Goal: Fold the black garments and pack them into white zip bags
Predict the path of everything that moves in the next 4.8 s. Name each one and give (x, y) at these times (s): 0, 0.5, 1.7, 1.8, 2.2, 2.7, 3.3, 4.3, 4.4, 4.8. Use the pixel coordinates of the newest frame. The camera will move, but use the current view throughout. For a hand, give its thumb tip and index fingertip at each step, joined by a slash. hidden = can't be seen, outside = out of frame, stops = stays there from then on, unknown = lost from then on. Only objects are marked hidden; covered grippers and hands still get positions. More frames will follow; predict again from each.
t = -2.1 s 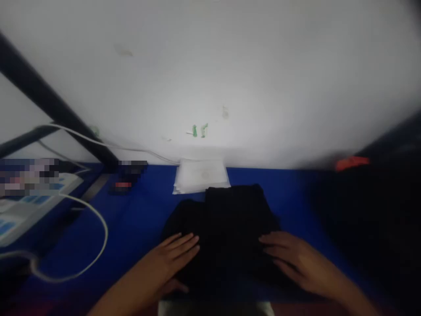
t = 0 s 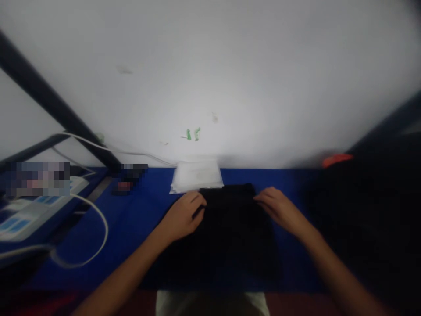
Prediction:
black garment: (220, 228) (214, 227) (220, 226) (214, 227) (211, 222) (222, 229) (221, 216) (219, 214) (219, 213) hidden
white zip bag: (197, 176) (197, 176) (197, 176) (197, 176) (197, 176) (197, 176) (198, 174) (200, 190) (200, 190) (202, 200)
left hand: (201, 208)/(207, 206) (170, 222)/(164, 218) (218, 237)/(220, 235) (195, 221)/(193, 223) (189, 212)/(185, 213) (225, 241)/(227, 225) (192, 185)/(194, 186) (198, 216)/(213, 192) (203, 217)/(218, 193) (206, 229)/(225, 206)
right hand: (261, 202)/(253, 201) (263, 232)/(257, 228) (235, 230)/(223, 222) (233, 229)/(224, 225) (235, 231)/(225, 220) (230, 239)/(216, 208) (221, 223)/(203, 203) (221, 203)/(210, 193) (218, 203)/(211, 196) unknown

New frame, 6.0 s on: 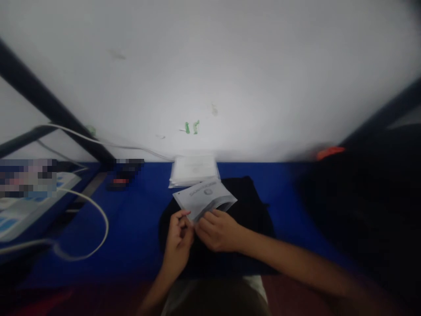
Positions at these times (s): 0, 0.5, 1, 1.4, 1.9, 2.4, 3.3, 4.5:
black garment: hidden hidden hidden (217, 228) (217, 228) (217, 228) (221, 213) (208, 213)
white zip bag: (205, 198) (201, 202) (195, 199) (229, 164) (239, 168) stops
left hand: (194, 221)/(188, 214) (179, 220)/(171, 213) (178, 227)/(170, 217) (198, 261)/(207, 236) (187, 254)/(206, 234) (187, 251)/(205, 237) (201, 191)/(203, 182) (146, 210)/(138, 219)
right hand: (199, 232)/(201, 234) (231, 207)/(233, 209) (202, 205)/(194, 198) (237, 170)/(229, 161) (222, 212)/(221, 184) (252, 251)/(234, 227) (247, 186)/(242, 181) (258, 211)/(251, 206)

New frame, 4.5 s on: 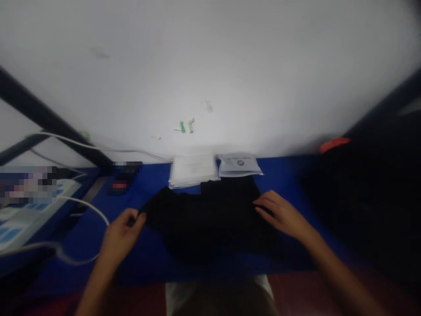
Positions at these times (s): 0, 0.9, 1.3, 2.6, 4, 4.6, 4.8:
black garment: (207, 215) (214, 220) (212, 211) (219, 211) (208, 212) hidden hidden
white zip bag: (193, 170) (193, 170) (193, 170) (196, 171) (203, 194) (203, 201) (204, 199)
left hand: (145, 213)/(137, 223) (189, 209)/(181, 216) (189, 199)/(185, 196) (183, 178)/(189, 170) (192, 220)/(209, 205) (190, 221)/(181, 209) (193, 220)/(184, 211)
right hand: (259, 209)/(252, 204) (240, 223)/(236, 218) (234, 233)/(227, 226) (219, 209)/(203, 207) (204, 213)/(196, 203) (205, 235)/(198, 232) (199, 235)/(196, 232)

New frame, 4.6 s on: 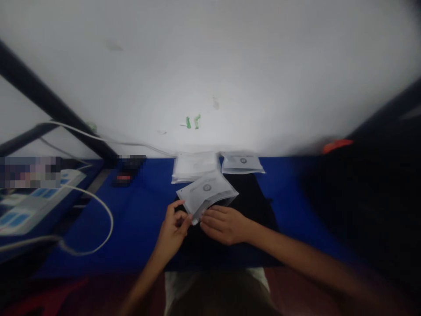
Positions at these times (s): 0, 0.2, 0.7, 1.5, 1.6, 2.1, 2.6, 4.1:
white zip bag: (207, 195) (208, 193) (202, 193) (188, 200) (188, 197) (236, 162) (236, 161) (242, 159)
left hand: (193, 214)/(184, 202) (196, 212)/(187, 204) (196, 213)/(185, 205) (175, 218)/(166, 210) (173, 221)/(161, 211) (201, 245)/(211, 223) (195, 251)/(211, 227) (190, 224)/(194, 215)
right hand: (207, 228)/(201, 225) (202, 228)/(199, 224) (207, 214)/(211, 218) (204, 201)/(192, 191) (202, 197)/(194, 191) (243, 167)/(237, 153) (233, 171)/(236, 155) (257, 228)/(251, 224)

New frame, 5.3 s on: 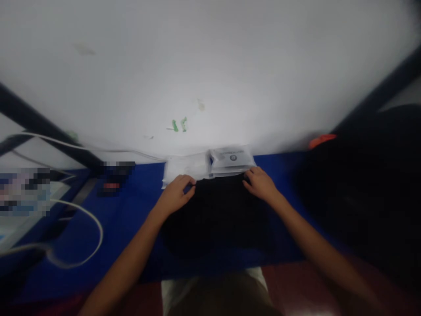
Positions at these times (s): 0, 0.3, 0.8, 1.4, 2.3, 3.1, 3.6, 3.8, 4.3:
black garment: (218, 209) (218, 207) (218, 210) (210, 219) (222, 215) (212, 208) (226, 216) (224, 218) (218, 213)
left hand: (193, 188)/(195, 186) (195, 193)/(199, 191) (195, 212)/(199, 212) (166, 220)/(158, 224) (216, 209)/(217, 201) (187, 202)/(183, 202) (221, 225)/(223, 224) (220, 233)/(224, 231) (184, 180)/(187, 174)
right hand: (245, 180)/(245, 178) (242, 184)/(234, 174) (250, 200)/(248, 199) (249, 210)/(249, 208) (234, 227)/(222, 211) (236, 219)/(229, 211) (236, 215)/(227, 207) (229, 220)/(210, 204) (219, 221)/(201, 204)

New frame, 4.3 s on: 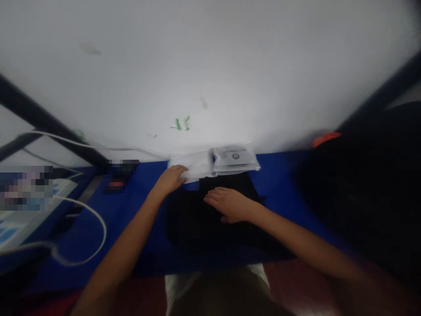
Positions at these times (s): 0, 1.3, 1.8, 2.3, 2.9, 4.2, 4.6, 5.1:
black garment: (220, 211) (214, 211) (210, 204) hidden hidden hidden hidden hidden
white zip bag: (192, 165) (195, 175) (198, 189) (200, 199) (199, 199) (183, 203) (229, 152) (231, 156)
left hand: (187, 177)/(190, 172) (187, 197)/(195, 175) (191, 213)/(208, 187) (195, 220)/(199, 209) (192, 220)/(185, 213) (165, 225)/(158, 216) (185, 234)/(187, 227) (199, 242)/(205, 220)
right hand: (221, 218)/(204, 201) (214, 210)/(202, 211) (214, 198)/(205, 191) (204, 213)/(197, 207) (195, 234)/(197, 234) (203, 200)/(198, 196) (245, 156)/(238, 145) (229, 172)/(230, 150)

